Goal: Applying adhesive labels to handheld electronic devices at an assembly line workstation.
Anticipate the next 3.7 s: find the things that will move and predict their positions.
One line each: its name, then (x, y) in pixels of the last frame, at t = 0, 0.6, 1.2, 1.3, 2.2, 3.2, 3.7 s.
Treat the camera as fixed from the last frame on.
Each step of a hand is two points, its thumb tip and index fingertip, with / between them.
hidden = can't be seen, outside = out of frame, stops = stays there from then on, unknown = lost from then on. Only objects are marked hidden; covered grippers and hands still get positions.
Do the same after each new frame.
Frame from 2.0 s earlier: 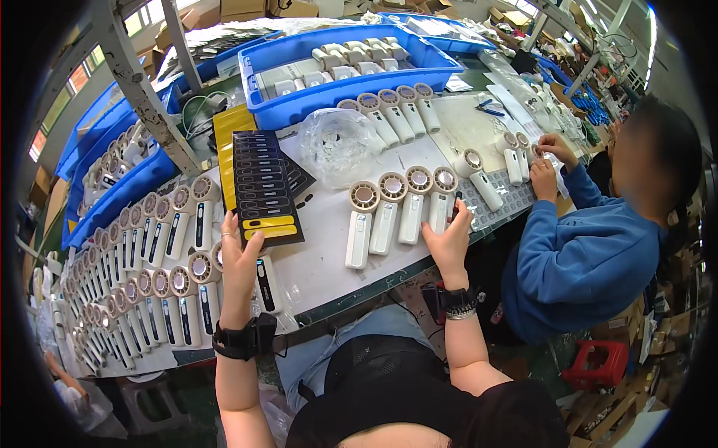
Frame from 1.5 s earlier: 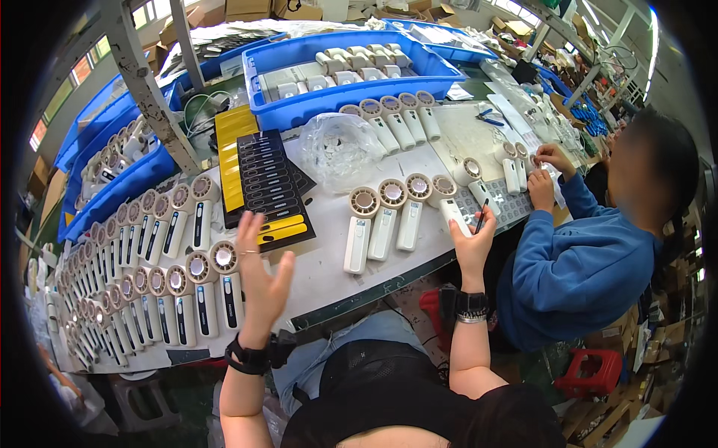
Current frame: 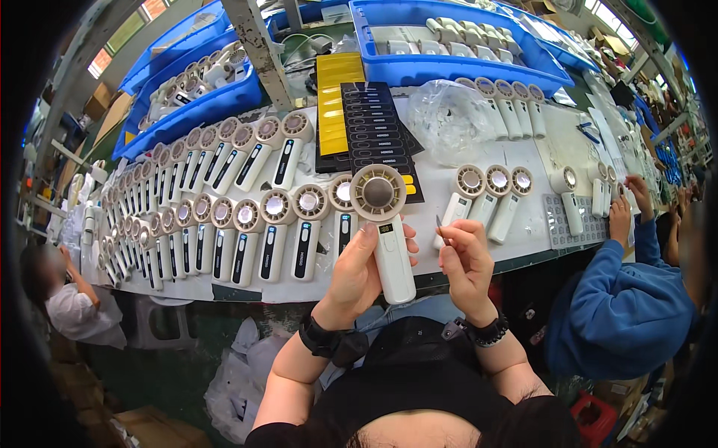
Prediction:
white handheld fan: (386, 227) (339, 247) (343, 244) (351, 246) (317, 247) (308, 251) (309, 255)
black adhesive label: (439, 226) (454, 237) (396, 249) (388, 255) (373, 265) (356, 267) (333, 277)
left hand: (367, 222)/(402, 215) (305, 242)/(382, 223) (372, 264)/(359, 232) (380, 265)/(367, 236) (345, 255)/(332, 231) (299, 256)/(327, 228) (290, 259)/(325, 231)
right hand: (447, 248)/(443, 231) (455, 256)/(459, 240) (405, 270)/(406, 259) (398, 271)/(396, 263) (391, 278)/(389, 268) (379, 304)/(370, 288) (360, 311)/(347, 301)

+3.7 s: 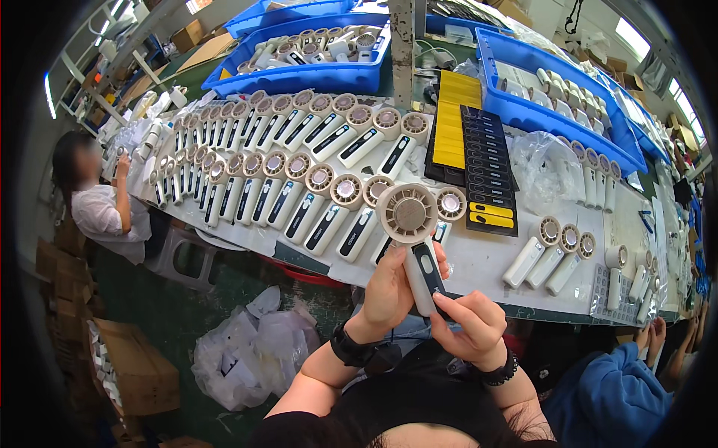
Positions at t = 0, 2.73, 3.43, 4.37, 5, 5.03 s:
left hand: (398, 243)/(433, 229) (417, 250)/(434, 230) (421, 243)/(432, 229) (426, 242)/(432, 237) (435, 247)/(434, 232) (436, 247)/(435, 232)

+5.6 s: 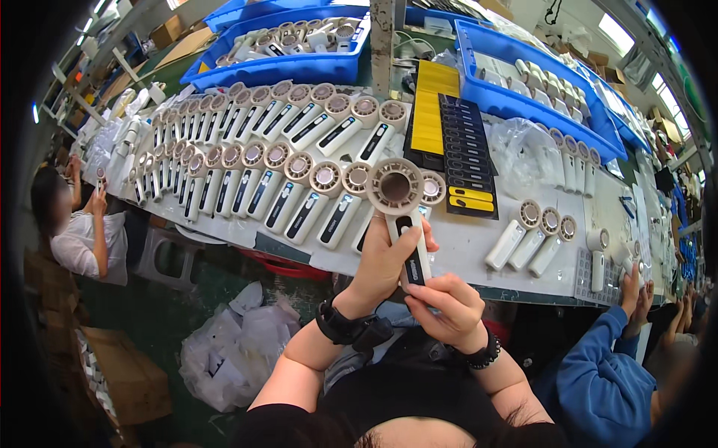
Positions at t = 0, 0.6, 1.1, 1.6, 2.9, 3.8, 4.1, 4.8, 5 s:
white handheld fan: (403, 221) (405, 227) (404, 227) (408, 229) (405, 231) (414, 231) (411, 231) stops
left hand: (415, 225)/(422, 223) (422, 249)/(420, 224) (416, 248)/(414, 212) (418, 247)/(425, 227) (411, 237)/(416, 220) (417, 242)/(421, 218) (411, 246)/(418, 217) (407, 270)/(413, 211) (409, 268)/(421, 220)

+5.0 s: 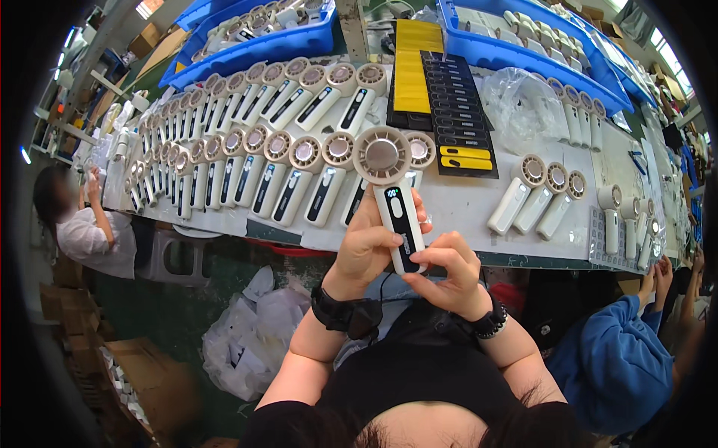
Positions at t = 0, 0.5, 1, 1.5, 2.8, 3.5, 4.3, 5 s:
white handheld fan: (393, 196) (394, 195) (390, 196) (405, 199) (397, 206) (397, 211) (392, 200) (390, 201)
left hand: (398, 242)/(409, 186) (412, 221)/(415, 194) (406, 221)/(407, 192) (383, 196)/(419, 188) (399, 222)/(413, 201) (399, 223)/(413, 203) (387, 212)/(402, 193) (387, 202)/(403, 196)

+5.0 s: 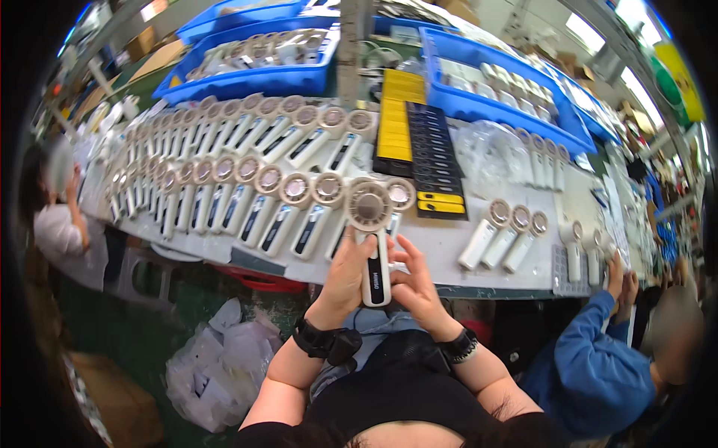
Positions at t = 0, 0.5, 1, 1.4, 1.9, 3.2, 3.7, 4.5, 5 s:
black and yellow label sheet: (434, 158) (434, 158) (435, 161) (457, 147) (462, 158) (433, 199) (431, 197) (430, 214) (430, 214)
white handheld fan: (372, 237) (464, 264) (454, 259) (448, 236) (436, 224) (429, 209) stops
black adhesive label: (375, 270) (472, 283) (457, 278) (450, 255) (435, 239) (429, 218) stops
black adhesive label: hidden hidden hidden hidden hidden (424, 240) (437, 238) (519, 263) hidden
left hand: (373, 237)/(386, 233) (407, 272)/(409, 236) (410, 210)/(430, 189) (417, 170)/(436, 155) (417, 187)/(438, 167) (424, 250)/(429, 241) (419, 243)/(427, 234) (382, 304)/(502, 297) (388, 344)/(512, 341)
right hand: (393, 286)/(400, 239) (451, 307)/(467, 255) (430, 296)/(452, 252) (412, 273)/(438, 235) (402, 253)/(427, 220) (442, 249)/(442, 235) (437, 242)/(441, 236) (523, 259)/(519, 256) unknown

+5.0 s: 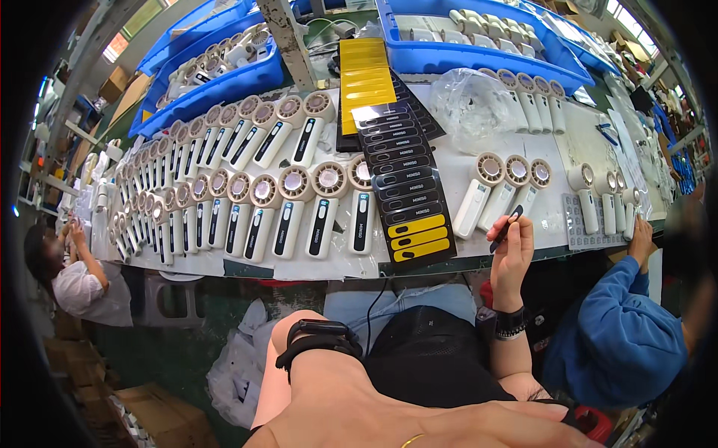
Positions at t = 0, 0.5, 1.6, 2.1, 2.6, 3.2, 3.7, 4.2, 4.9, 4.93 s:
black and yellow label sheet: (404, 183) (404, 183) (404, 183) (404, 183) (404, 183) (404, 183) (404, 183) (404, 183) (417, 196) (416, 196)
black adhesive label: hidden hidden (494, 232) (497, 232) (493, 232) (495, 234) (496, 234) (499, 233) (454, 236) (453, 236)
left hand: (247, 388)/(417, 400) (201, 306)/(338, 334) (516, 438)/(440, 384) (515, 394)/(450, 365) (531, 359)/(475, 343) (495, 347)/(455, 345) (507, 335)/(475, 339) (507, 314)/(484, 324) (395, 242)/(391, 234) (396, 242)/(393, 232)

